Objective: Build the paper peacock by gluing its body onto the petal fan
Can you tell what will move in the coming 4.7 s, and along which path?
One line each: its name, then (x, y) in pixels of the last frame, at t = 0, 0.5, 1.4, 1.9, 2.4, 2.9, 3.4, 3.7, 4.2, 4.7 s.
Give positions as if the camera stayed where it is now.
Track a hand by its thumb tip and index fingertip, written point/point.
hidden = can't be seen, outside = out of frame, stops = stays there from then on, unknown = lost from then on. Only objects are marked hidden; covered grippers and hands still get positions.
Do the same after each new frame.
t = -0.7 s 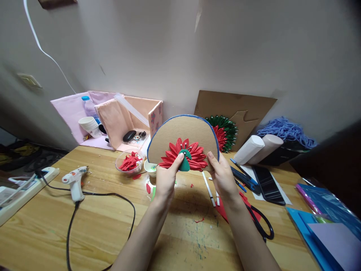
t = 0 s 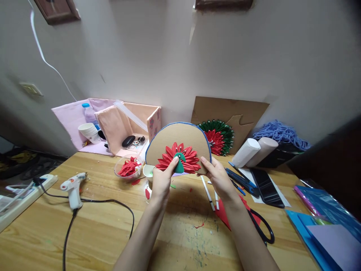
cardboard fan with red petals and green peacock body: (179, 147) (185, 157) (189, 163) (188, 163) (188, 162) (188, 162) (189, 163) (189, 162) (190, 164) (194, 169)
left hand: (177, 158)/(175, 156) (184, 164)/(183, 161) (188, 169)/(188, 164) (188, 168)/(187, 166) (186, 167)/(186, 165) (188, 168)/(187, 166) (188, 169)/(187, 167) (189, 168)/(187, 167) (189, 170)/(188, 168) (191, 174)/(191, 172)
right hand: (201, 156)/(195, 154) (201, 164)/(198, 162) (201, 170)/(199, 170) (201, 169)/(199, 169) (203, 169)/(199, 169) (201, 171)/(197, 172) (201, 172)/(199, 173) (202, 171)/(200, 172) (205, 167)/(202, 167) (204, 170)/(201, 170)

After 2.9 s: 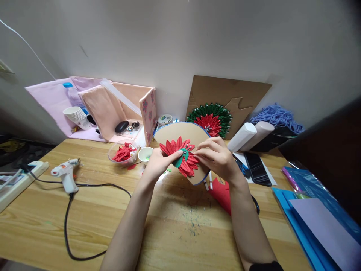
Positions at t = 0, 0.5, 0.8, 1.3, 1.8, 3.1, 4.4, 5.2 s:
cardboard fan with red petals and green peacock body: (184, 146) (185, 146) (185, 146) (186, 147) (190, 152) (191, 154) (194, 159) (195, 163)
left hand: (184, 151)/(183, 149) (184, 152)/(183, 151) (184, 152)/(183, 151) (184, 153)/(184, 151) (187, 157)/(187, 156) (188, 158)/(188, 157) (188, 161)/(186, 162) (187, 163)/(186, 162)
right hand: (197, 154)/(193, 155) (197, 155)/(195, 156) (198, 154)/(196, 155) (201, 150)/(198, 150) (200, 153)/(197, 153) (202, 156)/(198, 155) (203, 159)/(201, 160) (210, 154)/(207, 154)

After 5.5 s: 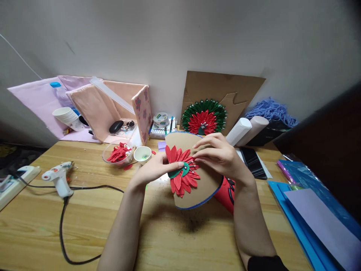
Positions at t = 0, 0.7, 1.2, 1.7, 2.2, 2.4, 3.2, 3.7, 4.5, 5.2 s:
cardboard fan with red petals and green peacock body: (193, 166) (193, 168) (193, 165) (161, 127) (174, 125) (174, 125) (175, 135) (178, 136) (175, 135) (170, 137)
left hand: (185, 164)/(183, 165) (186, 166)/(182, 171) (182, 163)/(184, 161) (163, 138)/(163, 138) (158, 136)/(164, 141) (152, 134)/(160, 142) (160, 141)/(161, 139) (164, 142)/(164, 141) (156, 141)/(157, 139) (152, 138)/(154, 137)
right hand: (198, 158)/(193, 157) (196, 160)/(192, 161) (206, 150)/(205, 152) (210, 135)/(210, 132) (198, 136)/(194, 132) (198, 136)/(194, 132) (191, 141)/(192, 140) (195, 141)/(194, 143) (199, 141)/(197, 137) (240, 127)/(242, 124)

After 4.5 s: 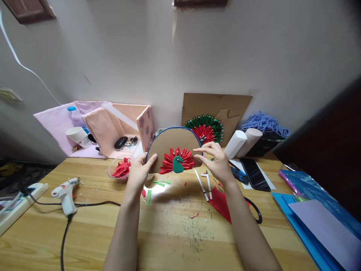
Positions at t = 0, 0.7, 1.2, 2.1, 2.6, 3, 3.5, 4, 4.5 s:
cardboard fan with red petals and green peacock body: (175, 150) (171, 151) (175, 148) (177, 140) (177, 141) (177, 140) (177, 141) (173, 141) (176, 143)
left hand: (158, 155)/(159, 153) (155, 153)/(156, 152) (158, 152)/(157, 147) (181, 159)/(177, 160) (176, 159)/(170, 160) (176, 159)/(172, 158) (176, 158)/(173, 159) (171, 154)/(170, 156) (175, 156)/(176, 155)
right hand: (197, 154)/(195, 150) (233, 140)/(234, 138) (195, 151)/(191, 150) (199, 146)/(195, 144) (199, 146)/(195, 143) (199, 147)/(195, 143) (199, 147)/(194, 145) (199, 147)/(198, 141) (179, 163)/(180, 154)

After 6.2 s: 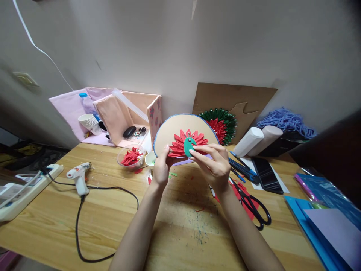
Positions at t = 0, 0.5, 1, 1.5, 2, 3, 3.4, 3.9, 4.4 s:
cardboard fan with red petals and green peacock body: (186, 137) (185, 136) (177, 159) (86, 202) (77, 194) (26, 224) (45, 220) (80, 217) (82, 213)
white hot glue gun: (78, 174) (78, 174) (78, 174) (78, 174) (78, 174) (78, 174) (96, 168) (122, 174) (119, 204)
left hand: (172, 145)/(176, 150) (172, 144)/(179, 148) (159, 171)/(163, 167) (62, 245)/(59, 242) (61, 231)/(67, 215) (16, 259)/(14, 257) (31, 252)/(33, 245) (66, 241)/(55, 236) (94, 227)/(95, 215)
right hand: (193, 157)/(190, 152) (192, 156)/(188, 150) (218, 156)/(220, 157) (138, 203)/(140, 202) (84, 206)/(88, 203) (87, 198)/(102, 183) (98, 175)/(102, 175) (133, 184)/(136, 183) (131, 213)/(135, 216)

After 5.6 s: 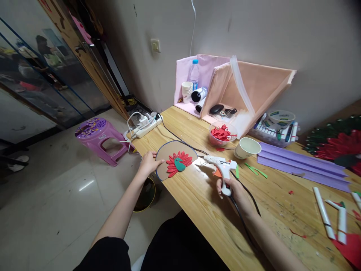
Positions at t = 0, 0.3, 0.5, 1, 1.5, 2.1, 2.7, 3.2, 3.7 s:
cardboard fan with red petals and green peacock body: (175, 158) (174, 156) (162, 159) (180, 136) (196, 135) (198, 137) (195, 140) (194, 142) (186, 145)
white hot glue gun: (222, 167) (229, 162) (233, 157) (261, 146) (271, 141) (258, 137) (248, 139) (243, 142) (239, 143)
left hand: (164, 160)/(158, 155) (164, 158)/(158, 159) (152, 158)/(152, 160) (167, 155)/(163, 147) (181, 154)/(182, 149) (181, 151)/(180, 150) (179, 150)/(179, 145) (178, 152)/(179, 147) (175, 153)/(174, 148)
right hand: (222, 176)/(218, 186) (228, 173)/(222, 180) (230, 170)/(223, 177) (216, 155)/(220, 150) (229, 148)/(228, 152) (225, 144)/(225, 147) (220, 145)/(220, 148) (218, 145)/(218, 149) (218, 147)/(217, 152)

